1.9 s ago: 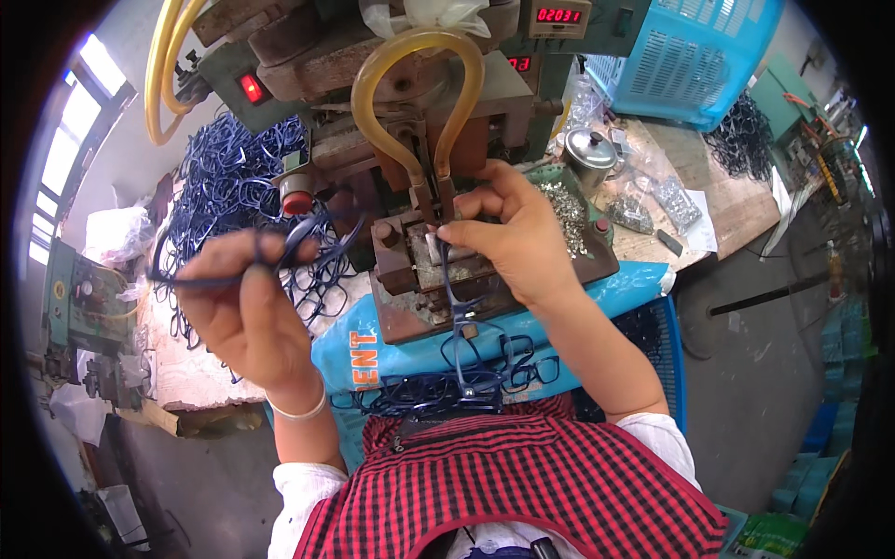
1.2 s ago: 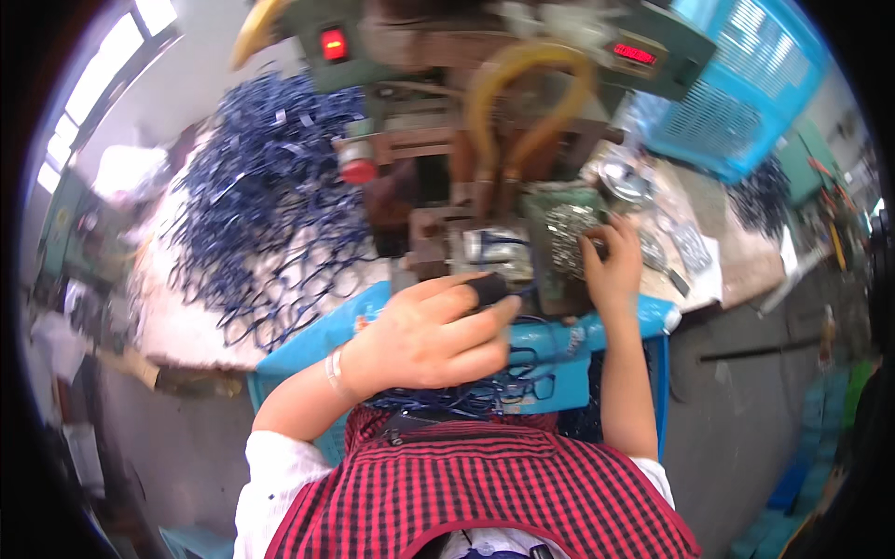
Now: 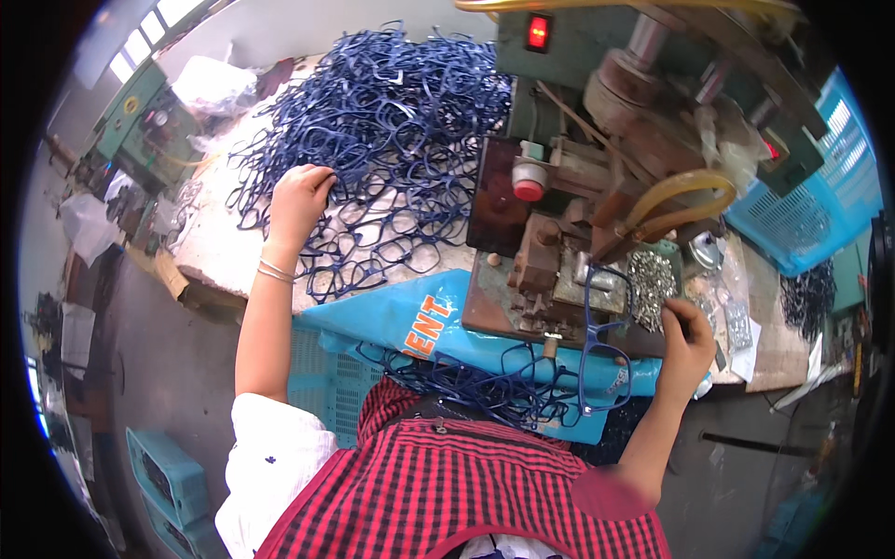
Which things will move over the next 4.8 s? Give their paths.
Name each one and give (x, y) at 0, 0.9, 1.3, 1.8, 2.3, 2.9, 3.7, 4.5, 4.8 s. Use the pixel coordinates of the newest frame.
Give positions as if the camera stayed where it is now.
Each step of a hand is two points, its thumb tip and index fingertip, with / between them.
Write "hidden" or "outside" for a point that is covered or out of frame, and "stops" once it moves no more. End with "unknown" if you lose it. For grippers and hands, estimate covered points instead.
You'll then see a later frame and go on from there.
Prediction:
blue eyeglass frame: hidden (521, 193) (594, 337) (598, 337) (598, 337) (598, 337) hidden hidden hidden
left hand: (332, 178)/(326, 175) (505, 225)/(518, 200) (580, 307)/(591, 332) (424, 290)/(428, 277) (356, 210)/(356, 195) (351, 204)/(346, 198) (576, 342)/(582, 338) (347, 187)/(352, 185) (341, 189)/(346, 188)
right hand: (666, 315)/(669, 306) (608, 298)/(624, 247) (652, 291)/(657, 291) (662, 295)/(662, 289) (660, 303)/(663, 296) (599, 264)/(619, 229) (636, 290)/(644, 283) (645, 277)/(649, 269) (664, 320)/(668, 311)

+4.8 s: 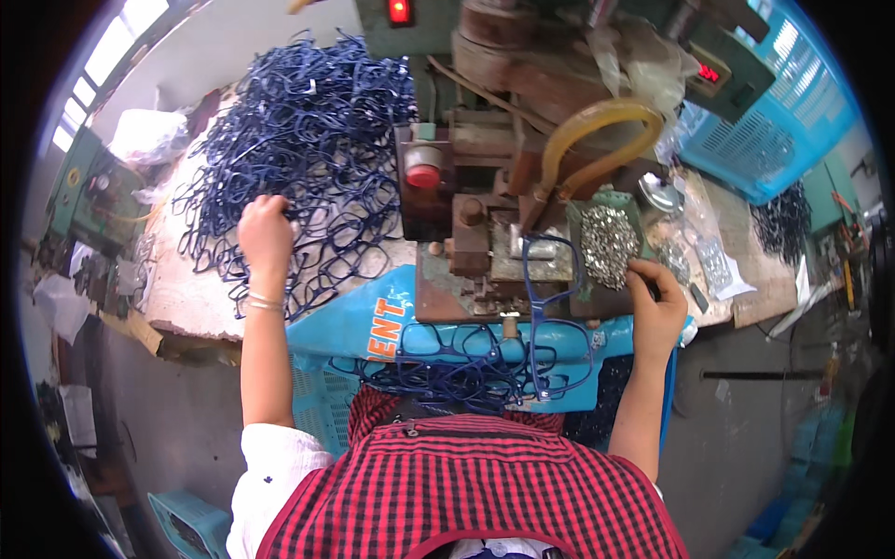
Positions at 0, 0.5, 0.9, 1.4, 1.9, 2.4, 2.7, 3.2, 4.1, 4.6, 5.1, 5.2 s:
blue eyeglass frame: hidden (303, 203) (405, 212) (545, 311) (550, 315) (550, 315) (550, 315) hidden hidden hidden hidden hidden
blue eyeglass frame: hidden hidden hidden hidden hidden hidden (348, 241) (368, 133) (549, 316) stops
left hand: (278, 211)/(283, 208) (288, 203)/(322, 187) (388, 241)/(434, 222) (529, 284)/(557, 320) (298, 227)/(297, 215) (328, 208)/(320, 199) (335, 211)/(345, 211) (342, 143)/(353, 106) (497, 367)/(497, 364) (347, 208)/(357, 196) (316, 197)/(314, 207) (318, 216)/(315, 219)
right hand: (630, 276)/(631, 266) (531, 233)/(557, 180) (560, 270)/(573, 216) (614, 244)/(617, 237) (621, 253)/(624, 242) (644, 286)/(647, 280) (543, 223)/(558, 187) (521, 240)/(552, 175) (631, 254)/(633, 248) (617, 259)/(618, 250) (544, 229)/(563, 188) (537, 230)/(560, 182)

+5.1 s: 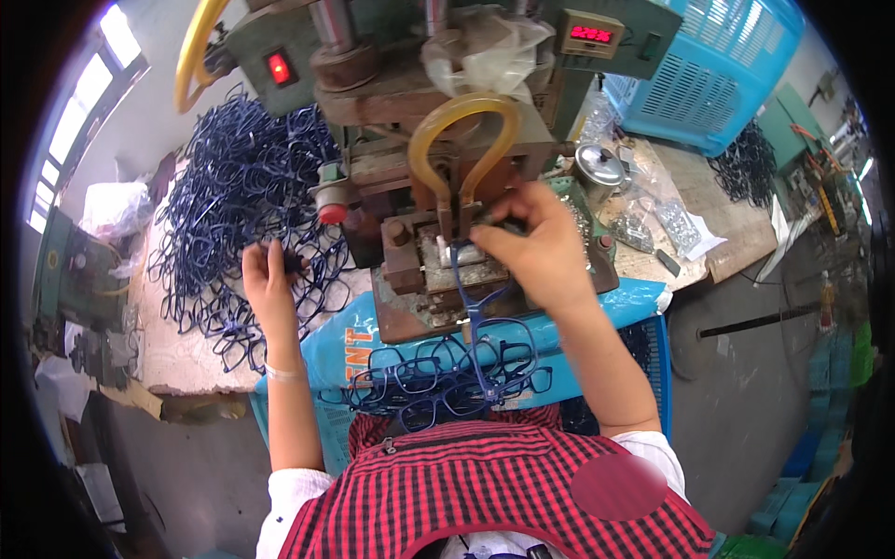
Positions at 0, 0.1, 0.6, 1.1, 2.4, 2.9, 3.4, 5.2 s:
blue eyeglass frame: (287, 261) (281, 269) (310, 239) (487, 314) (484, 318) hidden hidden hidden
blue eyeglass frame: hidden hidden hidden hidden (283, 267) (298, 223) (499, 310) (465, 318)
left hand: (275, 243)/(275, 253) (279, 261)/(277, 265) (299, 260)/(275, 249) (474, 334)/(479, 332) (287, 262)/(283, 254) (282, 255)/(265, 238) (476, 340)/(478, 339) (306, 217)/(308, 197)
right hand: (477, 235)/(491, 192) (471, 237)/(488, 186) (463, 256)/(480, 183) (546, 249)/(549, 238) (468, 235)/(485, 184) (465, 263)/(484, 188) (559, 232)/(569, 226) (464, 234)/(471, 200)

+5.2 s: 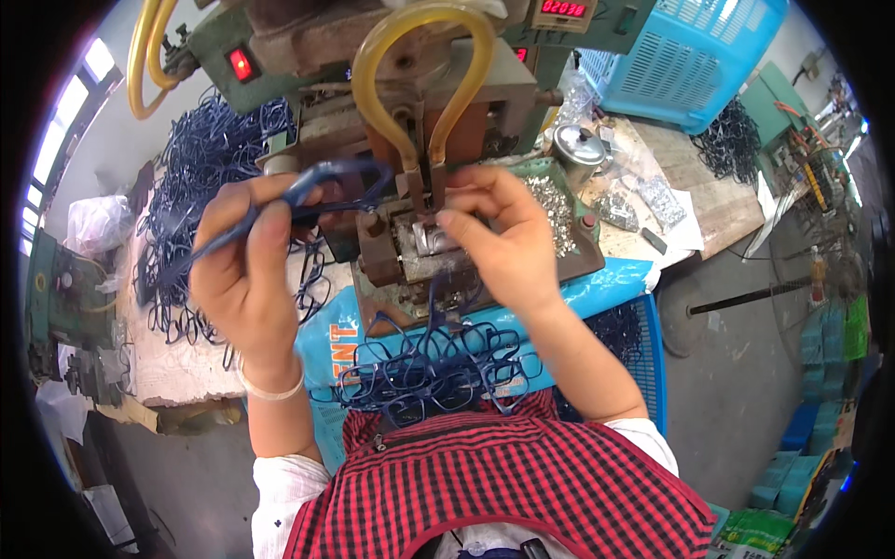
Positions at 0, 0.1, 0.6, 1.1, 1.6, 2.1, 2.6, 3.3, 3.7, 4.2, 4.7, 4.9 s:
blue eyeglass frame: (266, 217) (260, 198) (270, 219) (249, 167) (466, 314) (469, 302) (469, 302) (469, 302) hidden hidden hidden hidden
blue eyeglass frame: hidden hidden hidden hidden hidden hidden hidden (263, 269) (271, 173) (458, 302) (464, 308) (464, 308)
left hand: (274, 209)/(275, 188) (273, 195)/(280, 174) (272, 225)/(295, 196) (242, 182)/(266, 149) (450, 290)/(488, 310) (441, 321)/(462, 322) (281, 294)/(293, 291) (240, 263)/(248, 261) (239, 223)/(240, 202) (451, 331)/(458, 320) (221, 310)/(220, 298) (266, 315)/(280, 308)
right hand: (442, 217)/(448, 183) (434, 222)/(446, 179) (452, 254)/(464, 173) (427, 223)/(438, 212) (551, 221)/(553, 216) (559, 211)/(559, 202) (532, 213)/(533, 201) (454, 222)/(463, 174) (436, 229)/(454, 170) (536, 222)/(538, 214) (538, 212)/(537, 202) (523, 207)/(522, 199)

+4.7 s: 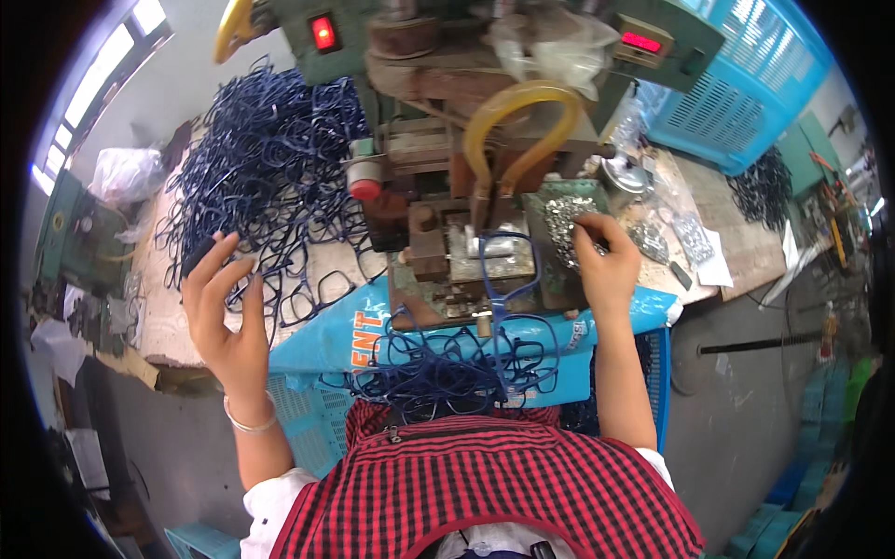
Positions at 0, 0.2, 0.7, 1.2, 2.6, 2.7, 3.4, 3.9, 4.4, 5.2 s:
blue eyeglass frame: hidden hidden hidden (243, 224) (521, 307) (521, 307) (521, 307) hidden hidden hidden
blue eyeglass frame: hidden hidden hidden hidden (334, 268) (341, 268) (295, 224) (341, 139) (490, 321) (508, 311)
left hand: (248, 280)/(249, 268) (289, 292)/(305, 288) (294, 256)/(302, 247) (230, 215)/(237, 215) (335, 290)/(345, 277) (335, 290)/(343, 277) (283, 241)/(256, 215) (333, 176)/(302, 153) (460, 333)/(459, 332) (306, 287)/(303, 277)
right hand: (578, 231)/(578, 221) (564, 224)/(563, 216) (512, 225)/(522, 194) (489, 225)/(509, 175) (583, 230)/(586, 220) (595, 250)/(597, 240) (503, 223)/(510, 192) (485, 225)/(510, 174) (576, 249)/(584, 228) (597, 222)/(599, 212)

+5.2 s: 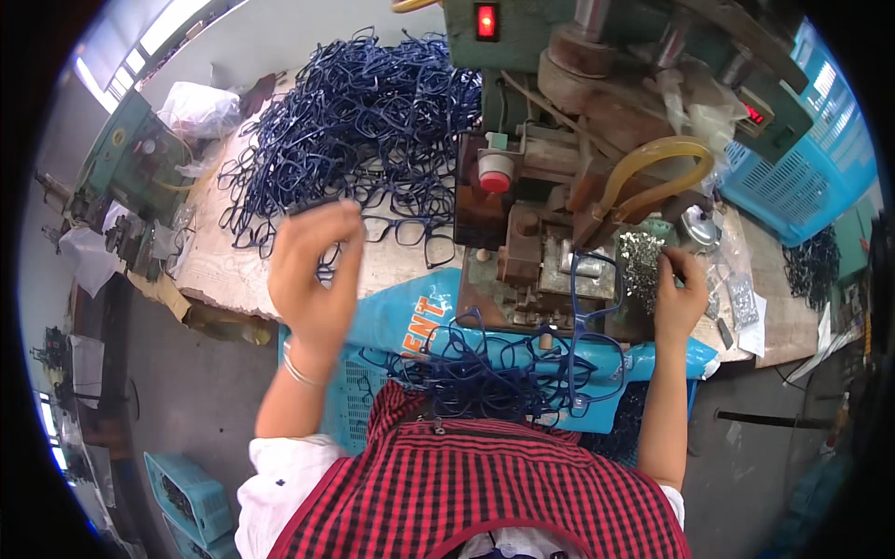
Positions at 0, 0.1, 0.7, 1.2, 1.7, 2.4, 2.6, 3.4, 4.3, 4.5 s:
blue eyeglass frame: hidden hidden (372, 204) (396, 190) (580, 339) (589, 327) (589, 327) (589, 327) hidden hidden
blue eyeglass frame: hidden hidden hidden hidden hidden hidden hidden (405, 236) (584, 325) (582, 321)
left hand: (389, 261)/(391, 251) (356, 215)/(357, 208) (376, 205)/(368, 194) (365, 185)/(394, 174) (570, 313)/(588, 343) (360, 262)/(368, 257) (386, 205)/(387, 201) (388, 211)/(407, 203) (573, 294)/(602, 328) (576, 298)/(601, 327)
right hand: (664, 262)/(668, 253) (660, 258)/(663, 250) (645, 283)/(645, 266) (584, 244)/(607, 197) (636, 270)/(643, 257) (641, 262)/(646, 252) (645, 258)/(648, 254) (592, 246)/(610, 205) (648, 273)/(655, 268) (629, 268)/(637, 258)

